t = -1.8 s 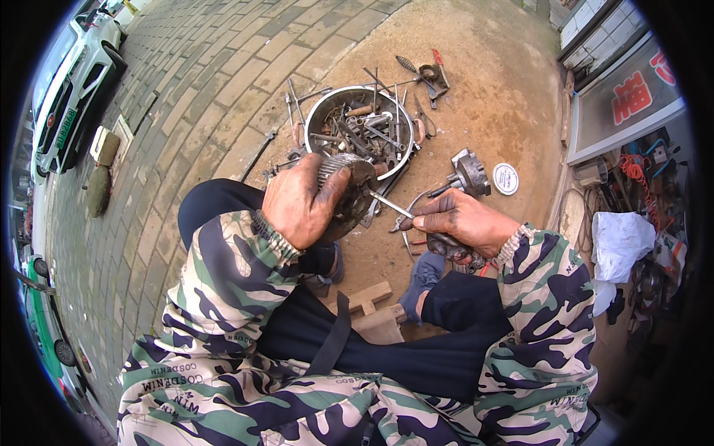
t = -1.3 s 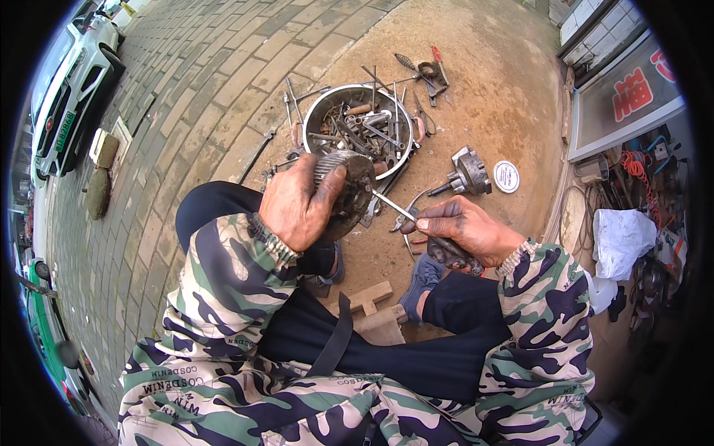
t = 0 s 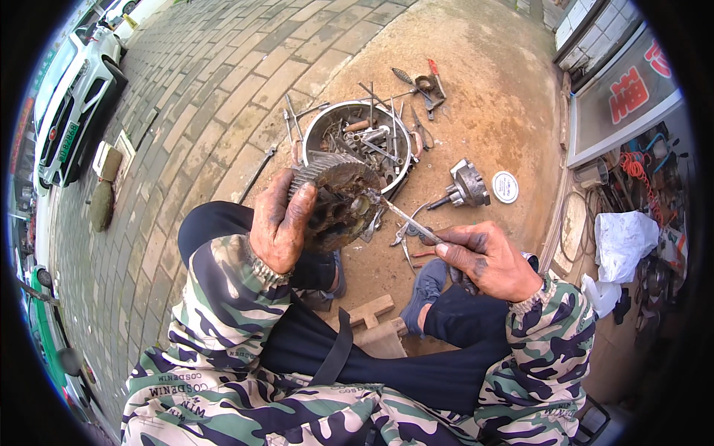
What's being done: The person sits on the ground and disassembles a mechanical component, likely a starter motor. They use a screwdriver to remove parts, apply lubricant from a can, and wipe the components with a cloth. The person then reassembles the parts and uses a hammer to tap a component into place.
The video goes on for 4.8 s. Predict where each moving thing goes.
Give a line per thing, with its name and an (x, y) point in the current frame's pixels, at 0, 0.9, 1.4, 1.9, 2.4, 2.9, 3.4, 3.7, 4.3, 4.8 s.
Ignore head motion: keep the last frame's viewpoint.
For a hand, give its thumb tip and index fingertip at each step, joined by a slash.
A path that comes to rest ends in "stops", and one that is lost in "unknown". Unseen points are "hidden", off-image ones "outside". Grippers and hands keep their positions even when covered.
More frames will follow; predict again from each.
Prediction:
greasy round metal gear: (338, 204) (339, 212) (332, 216) (333, 210) (325, 204) (256, 183) (266, 176) stops
dark-handled flat screwdriver: (430, 235) (421, 231) (448, 217) (432, 241) (513, 199) (538, 305) (510, 299) (510, 298) (510, 305) (509, 310)
open blue grease can: hidden (521, 269) (521, 269) (521, 269) (521, 269) (521, 269) (521, 269) (522, 268) (530, 280) (534, 283)
left hand: (311, 189)/(309, 187) (308, 187)/(316, 188) (281, 176)/(316, 176) (286, 180)/(312, 181) (271, 181)/(287, 179) (230, 182)/(227, 151) (249, 187)/(240, 140) (250, 188)/(242, 141) (249, 184)/(244, 142) (247, 180)/(241, 140)
right hand: (442, 251)/(434, 256) (433, 247)/(430, 241) (461, 238)/(445, 232) (447, 259)/(435, 257) (537, 219)/(517, 213) (532, 312)/(537, 308) (503, 307)/(509, 302) (506, 309)/(510, 303) (504, 316)/(508, 311) (502, 318)/(505, 314)

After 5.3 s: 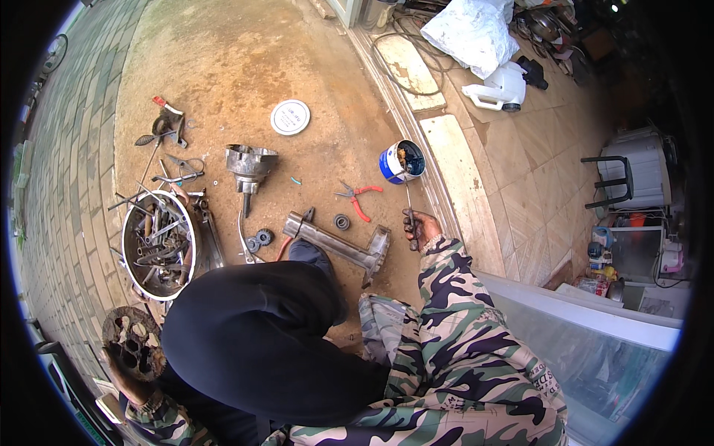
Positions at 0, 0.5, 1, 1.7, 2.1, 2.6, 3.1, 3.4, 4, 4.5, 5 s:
dark-handled flat screwdriver: (409, 206) (408, 195) (403, 209) (153, 309) (160, 314) (155, 317) (157, 322) (127, 292) (163, 315) (158, 318) (96, 121)
left hand: (130, 362)/(103, 345) (135, 362)/(103, 345) (115, 360)/(117, 333) (110, 357)/(119, 332) (119, 364)/(128, 355) (116, 367)/(125, 345) (111, 371)/(119, 338) (109, 365)/(117, 331) (111, 374)/(120, 336) (111, 370)/(117, 335) (110, 366)/(117, 336)
right hand: (414, 210)/(404, 209) (405, 201)/(406, 196) (408, 206)/(406, 203) (169, 334)/(143, 314) (171, 342)/(161, 324) (156, 341)/(156, 330) (154, 344)/(150, 334) (128, 321)/(127, 313) (155, 336)/(164, 330) (150, 341)/(146, 330) (182, 77)/(188, 69)

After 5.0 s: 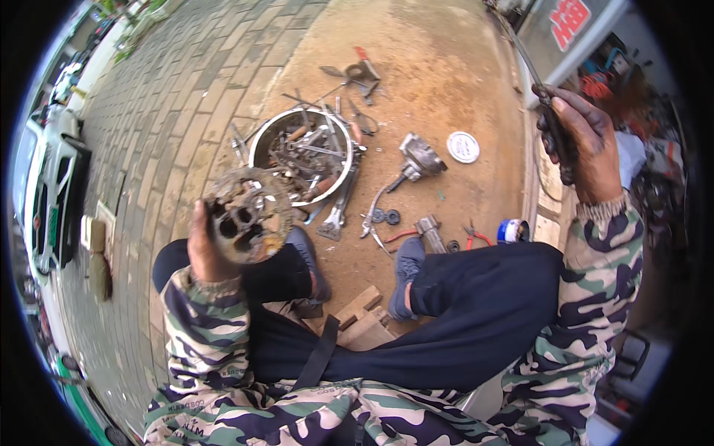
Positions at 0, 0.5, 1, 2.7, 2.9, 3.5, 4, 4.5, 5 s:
greasy round metal gear: (249, 215) (219, 210) (224, 204) (262, 218) (268, 215) (257, 221) (253, 225) (290, 214) (373, 161)
dark-handled flat screwdriver: (539, 87) (516, 276) (505, 269) (473, 218) (448, 207) stops
left hand: (197, 203)/(235, 187) (207, 223)/(181, 190) (209, 212)/(182, 180) (203, 208)/(234, 196) (214, 200)/(246, 187) (219, 198)/(256, 187) (203, 218)/(230, 205) (248, 196)/(283, 189) (354, 148)/(356, 155)
right hand: (550, 108)/(538, 99) (512, 280)/(516, 275) (502, 276)/(506, 269) (479, 217)/(482, 208) (495, 132)/(504, 128) (295, 335)/(276, 277) (306, 330)/(304, 271) (446, 134)/(462, 127) (478, 146)/(490, 142)

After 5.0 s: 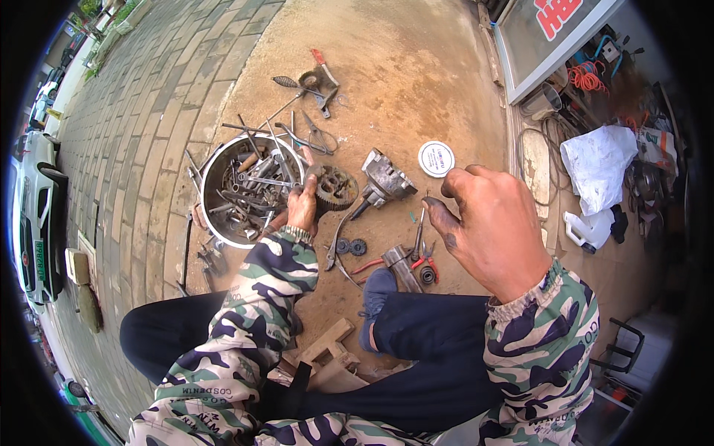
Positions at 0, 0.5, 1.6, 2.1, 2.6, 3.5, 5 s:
greasy round metal gear: (334, 187) (368, 133) stops
metal gear housing with shaft: (386, 178) (392, 179) (338, 225) (231, 314) (224, 315) (245, 304) (258, 298)
left hand: (312, 175)/(317, 179) (375, 165)/(347, 175) (322, 242)/(318, 227) (227, 278)/(236, 246) (230, 305)/(236, 275) (205, 291)/(244, 261) (228, 291)/(245, 264)
right hand: (444, 207)/(461, 199) (464, 213)/(476, 196) (445, 200)/(462, 191) (355, 316)/(336, 233) (291, 330)/(296, 267) (319, 279)/(320, 267) (315, 295)/(325, 269)

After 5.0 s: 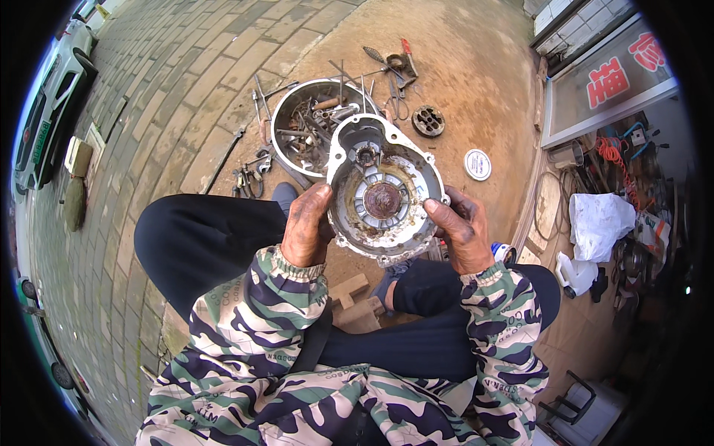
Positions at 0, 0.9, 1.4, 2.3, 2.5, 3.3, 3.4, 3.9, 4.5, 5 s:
metal gear housing with shaft: (384, 191) (353, 191) (317, 178) (317, 167) (362, 177) (383, 194) (385, 195) (403, 188) (411, 176) (452, 156)
left hand: (326, 189)/(340, 174) (299, 182)/(340, 171) (289, 180)/(329, 159) (294, 183)/(340, 169) (306, 199)/(333, 170) (345, 232)/(340, 176) (351, 231)/(343, 176) (350, 224)/(352, 183) (307, 183)/(336, 167) (348, 214)/(342, 170)
right hand: (432, 201)/(423, 193) (469, 195)/(444, 180) (449, 219)/(447, 195) (444, 220)/(445, 193) (447, 196)/(452, 178) (438, 222)/(443, 179) (441, 218)/(443, 180) (459, 192)/(445, 196) (467, 194)/(452, 196) (503, 185)/(474, 183)

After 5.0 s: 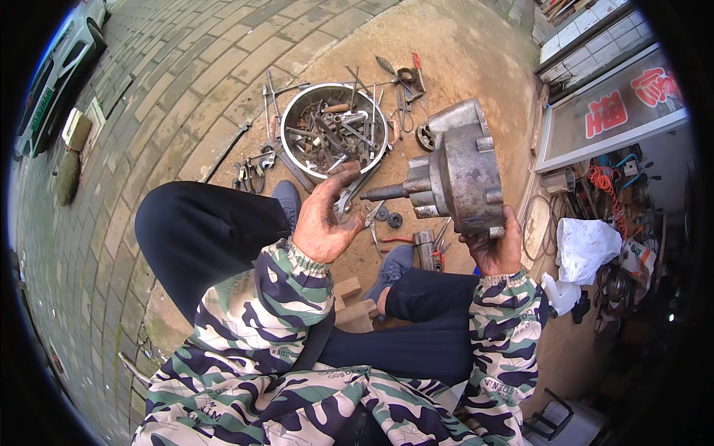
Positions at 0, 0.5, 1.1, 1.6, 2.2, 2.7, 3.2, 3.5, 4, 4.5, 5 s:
metal gear housing with shaft: (459, 171) (438, 177) (397, 198) (385, 197) (310, 124) (265, 108) (296, 125) (297, 129) (300, 132) (306, 138) (286, 123)
left hand: (359, 216)/(356, 173) (354, 193)/(367, 178) (373, 211)/(376, 194) (356, 218)/(371, 204) (276, 165)/(299, 127) (230, 147)/(254, 120) (258, 169)/(271, 138) (252, 167)/(274, 139) (255, 170)/(273, 149) (267, 194)/(274, 162) (216, 145)/(269, 118)
right hand: (503, 201)/(477, 197) (482, 205)/(469, 197) (444, 211)/(441, 205) (430, 205)/(433, 192) (494, 166)/(474, 170) (415, 194)/(418, 191) (398, 204)/(402, 198) (394, 207)/(396, 203) stops

